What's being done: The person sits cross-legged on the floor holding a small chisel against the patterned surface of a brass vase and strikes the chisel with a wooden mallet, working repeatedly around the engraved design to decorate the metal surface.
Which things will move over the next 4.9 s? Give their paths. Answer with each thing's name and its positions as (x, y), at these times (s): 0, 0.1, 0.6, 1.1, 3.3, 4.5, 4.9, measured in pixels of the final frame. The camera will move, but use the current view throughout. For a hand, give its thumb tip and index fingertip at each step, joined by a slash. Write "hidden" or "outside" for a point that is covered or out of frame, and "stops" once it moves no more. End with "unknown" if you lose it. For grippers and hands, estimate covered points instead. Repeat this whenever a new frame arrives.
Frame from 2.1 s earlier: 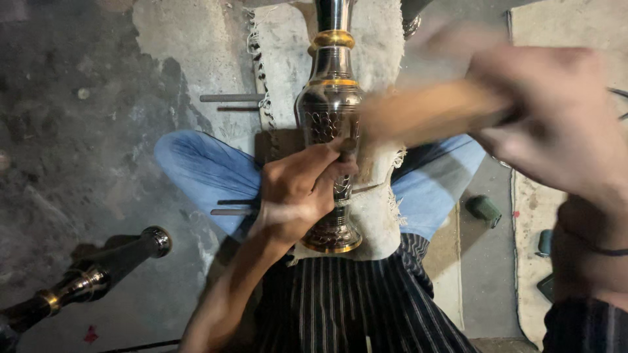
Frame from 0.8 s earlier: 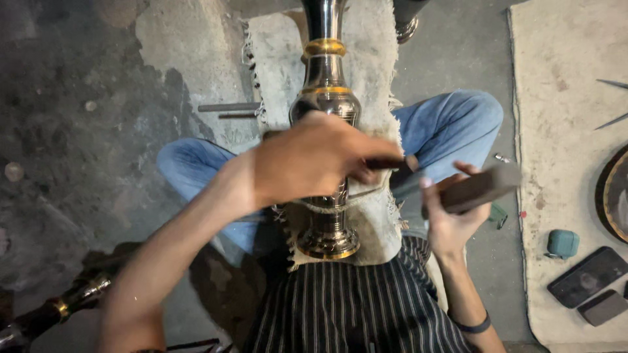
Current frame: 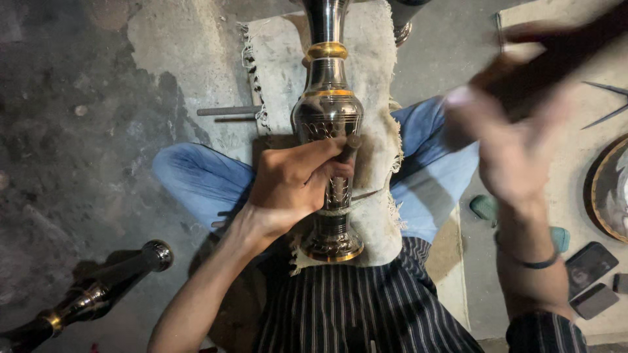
small metal chisel: (348, 148) (348, 156) (355, 155) (363, 155) (286, 151) (336, 137) (368, 135)
wooden mallet stick: (545, 74) (416, 118) (420, 125) (430, 124) hidden (382, 75) (532, 61)
left hand: (338, 166)/(351, 142) (336, 171)/(355, 140) (340, 166)/(357, 147) (340, 169)/(358, 154) (316, 164)/(303, 151) (341, 151)/(340, 131) (351, 147)/(365, 138)
right hand: (453, 108)/(475, 77) (449, 120)/(459, 79) (448, 130)/(441, 77) (448, 140)/(448, 96) unknown

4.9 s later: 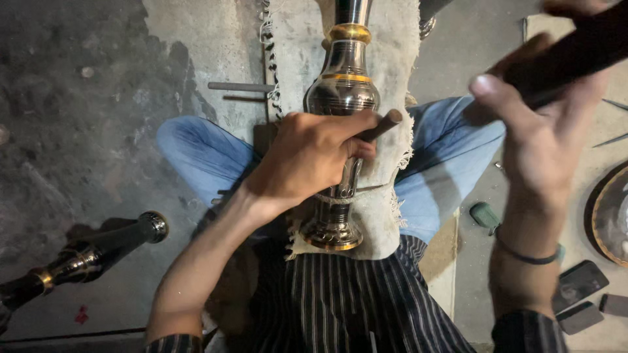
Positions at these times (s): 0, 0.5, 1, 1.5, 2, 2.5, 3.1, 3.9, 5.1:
small metal chisel: (379, 127) (403, 144) (404, 169) (352, 132) (328, 146) hidden hidden hidden (394, 152)
wooden mallet stick: (559, 67) (548, 128) (461, 180) (487, 155) (434, 77) (292, 152) (331, 132) (357, 112) (469, 161)
left hand: (360, 138)/(375, 130) (366, 139)/(414, 130) (362, 156)/(422, 156) (363, 147)/(375, 134) (344, 150)/(333, 133) (342, 158)/(338, 151) (339, 157)/(336, 151) (333, 150)/(345, 139) (354, 147)/(406, 140)
right hand: (471, 88)/(521, 22) (472, 132)/(526, 103) (446, 162)/(497, 151) (436, 149)/(449, 147) (425, 117)/(450, 83) (398, 108)/(328, 86) (447, 113)/(386, 82) (443, 109)/(407, 71) (425, 165)/(464, 146)

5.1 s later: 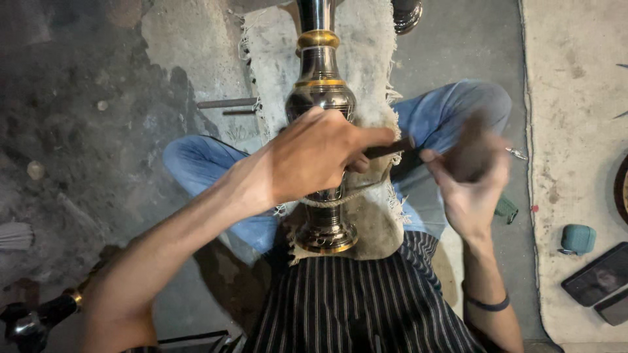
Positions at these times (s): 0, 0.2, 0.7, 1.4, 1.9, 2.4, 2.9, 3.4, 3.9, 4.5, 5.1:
small metal chisel: (387, 149) (390, 159) (396, 167) (316, 157) (315, 153) hidden hidden hidden (353, 157) (384, 162) (320, 145)
wooden mallet stick: (471, 149) (440, 156) (451, 164) (447, 75) (352, 109) (320, 141) (337, 124) (386, 117) (407, 132) (424, 147) (464, 141)
left hand: (346, 149)/(398, 136) (347, 158)/(402, 142) (364, 169)/(414, 159) (324, 158)/(320, 149) (325, 158)/(322, 147) (320, 167)/(323, 158) (320, 171)/(327, 169) (323, 169)/(335, 148) (328, 171)/(352, 146) (341, 164)/(384, 153) (336, 167)/(333, 154)
right hand: (426, 158)/(463, 135) (432, 171)/(462, 143) (422, 176)/(456, 156) (407, 115)/(434, 72) (427, 100)/(382, 59) (420, 112)/(375, 89) (417, 114)/(361, 75) (444, 117)/(411, 74) (440, 133)/(442, 85) (437, 157)/(484, 124) (423, 138)/(434, 134)

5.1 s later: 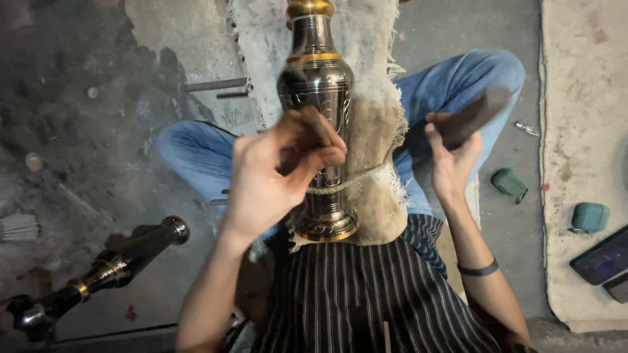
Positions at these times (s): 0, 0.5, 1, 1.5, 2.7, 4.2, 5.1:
small metal chisel: (317, 127) (344, 127) (333, 128) (343, 145) (363, 129) (344, 140) (367, 130)
wooden mallet stick: (471, 118) (526, 36) (417, 31) (400, 97) (469, 115) (479, 89) (505, 17)
left hand: (334, 150)/(330, 137) (330, 144)/(343, 120) (325, 151)/(334, 136) (335, 155)/(346, 140) (349, 147)/(363, 126) (342, 157)/(347, 137) (349, 152)/(367, 125)
right hand: (428, 116)/(440, 112) (452, 74)/(472, 35) (421, 95)/(401, 38) (444, 96)/(427, 47) (438, 123)/(455, 107) (436, 94)/(460, 78) (439, 105)/(437, 57)

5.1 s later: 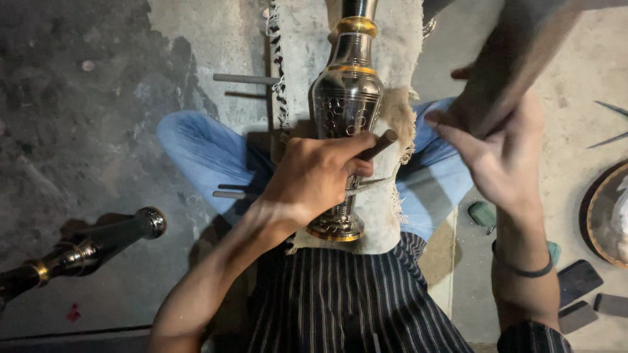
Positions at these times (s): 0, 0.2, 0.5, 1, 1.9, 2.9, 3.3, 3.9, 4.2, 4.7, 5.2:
small metal chisel: (377, 146) (378, 150) (377, 154) (387, 158) (393, 170) (380, 153) (390, 158) (383, 155) (363, 159) (330, 159) (298, 159)
wooden mallet stick: (510, 69) (530, 77) (547, 83) (453, 137) (461, 167) (469, 135) (465, 136) (553, 82) (407, 118) (358, 115) (419, 124)
left hand: (356, 164)/(378, 141) (358, 163)/(379, 144) (357, 166)/(374, 156) (362, 170)/(384, 153) (366, 167)/(402, 159) (373, 162)/(384, 152) (377, 171)/(393, 154) (361, 163)/(384, 149) (353, 171)/(363, 158) (344, 177)/(346, 172) (303, 176)/(304, 164)
right hand: (444, 133)/(450, 91) (452, 133)/(463, 84) (466, 122)/(511, 73) (466, 151)/(494, 100) (484, 161)/(538, 136) (432, 157)/(456, 130) (470, 150)/(498, 107) (457, 140)/(475, 81) (443, 126)/(433, 63) (439, 104)/(377, 67) (387, 174)/(397, 148)

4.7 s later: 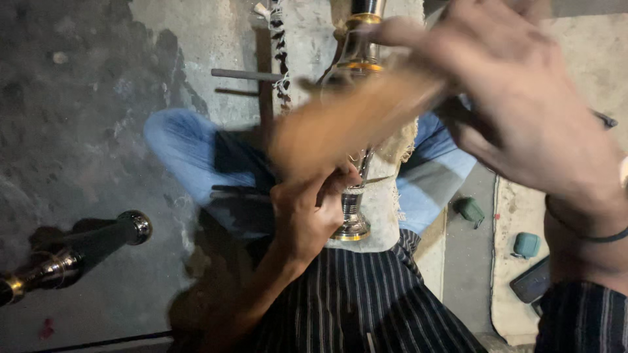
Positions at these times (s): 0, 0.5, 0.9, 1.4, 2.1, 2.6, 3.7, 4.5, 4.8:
small metal chisel: (330, 157) (298, 158) (321, 160) (379, 147) (396, 154) (406, 179) (405, 185) (385, 158) (351, 164)
wooden mallet stick: (363, 113) (417, 123) (446, 134) (489, 130) (490, 127) (518, 181) (480, 189) (561, 93) (394, 121)
engraved dark brass vase with gold bands: (351, 78) (354, 109) (357, 104) stops
left hand: (346, 175)/(348, 170) (303, 175)/(304, 163) (323, 178)/(325, 163) (368, 161)/(377, 141) (372, 165)/(395, 143) (375, 177)/(414, 171) (382, 185)/(422, 176) (366, 169)/(382, 156) (351, 173)/(357, 166)
right hand: (442, 103)/(385, 65) (386, 172)/(394, 146) (408, 167)/(423, 161) (444, 152)/(458, 137) (469, 154)/(490, 124) (461, 182)/(494, 166) (495, 196)/(525, 179) (491, 137)/(495, 77) (469, 108)/(429, 68)

